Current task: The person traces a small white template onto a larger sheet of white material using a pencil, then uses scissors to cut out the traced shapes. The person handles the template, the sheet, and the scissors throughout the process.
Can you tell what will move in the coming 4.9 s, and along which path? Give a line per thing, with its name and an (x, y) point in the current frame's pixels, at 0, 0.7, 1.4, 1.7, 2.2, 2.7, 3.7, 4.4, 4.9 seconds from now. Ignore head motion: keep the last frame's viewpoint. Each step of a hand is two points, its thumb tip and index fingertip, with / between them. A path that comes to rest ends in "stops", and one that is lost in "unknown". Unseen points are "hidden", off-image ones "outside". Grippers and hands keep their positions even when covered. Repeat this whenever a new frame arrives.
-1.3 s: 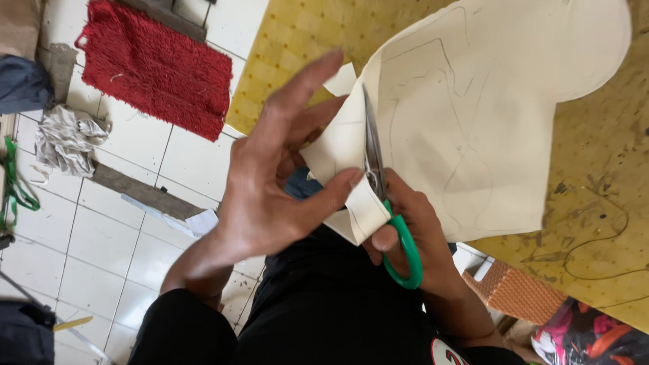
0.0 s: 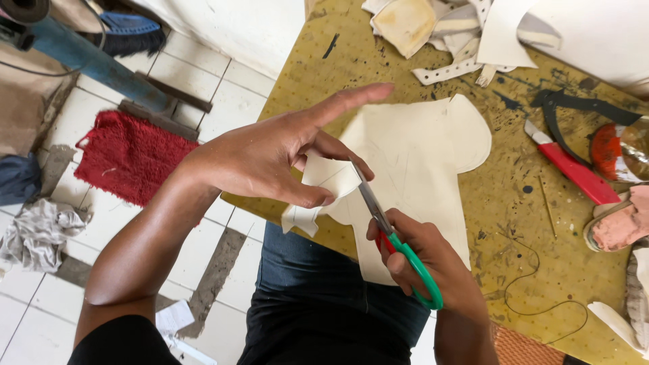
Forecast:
green and red handled scissors: (386, 231) outside (548, 171) (495, 180) (497, 180) (500, 179) (513, 180) (513, 182) (582, 180)
large white sheet with traced outlines: (406, 177) (395, 194) stops
small white cut piece: (331, 178) (533, 156) (506, 124) (520, 77) (527, 85) (520, 102) (519, 106) (518, 107) (523, 126)
left hand: (330, 209)/(384, 98) (530, 206)/outside (503, 137)/(519, 93) (509, 108)/(532, 36) (514, 118)/(543, 44) (506, 135)/(549, 60) (501, 149)/(563, 52) (495, 149)/(568, 49) (483, 196)/(583, 119)
right hand: (394, 264)/(370, 251) (538, 179)/(601, 158) (513, 192)/(504, 161) (501, 219)/(456, 187) (500, 214)/(461, 192) (505, 208)/(464, 188) (519, 210)/(474, 190) (517, 212)/(473, 193) (499, 193)/(547, 175)

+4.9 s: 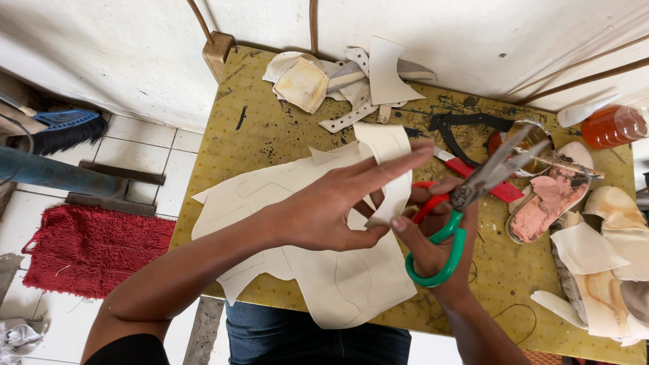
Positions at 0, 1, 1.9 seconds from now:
green and red handled scissors: (458, 201) (402, 215) (399, 217)
small white cut piece: (390, 170) (377, 153) (369, 152)
left hand: (381, 234)/(428, 159) (384, 172)/(366, 104) (376, 162)/(356, 89)
right hand: (399, 226)/(434, 200) (397, 253)/(381, 220) (396, 245)/(379, 223)

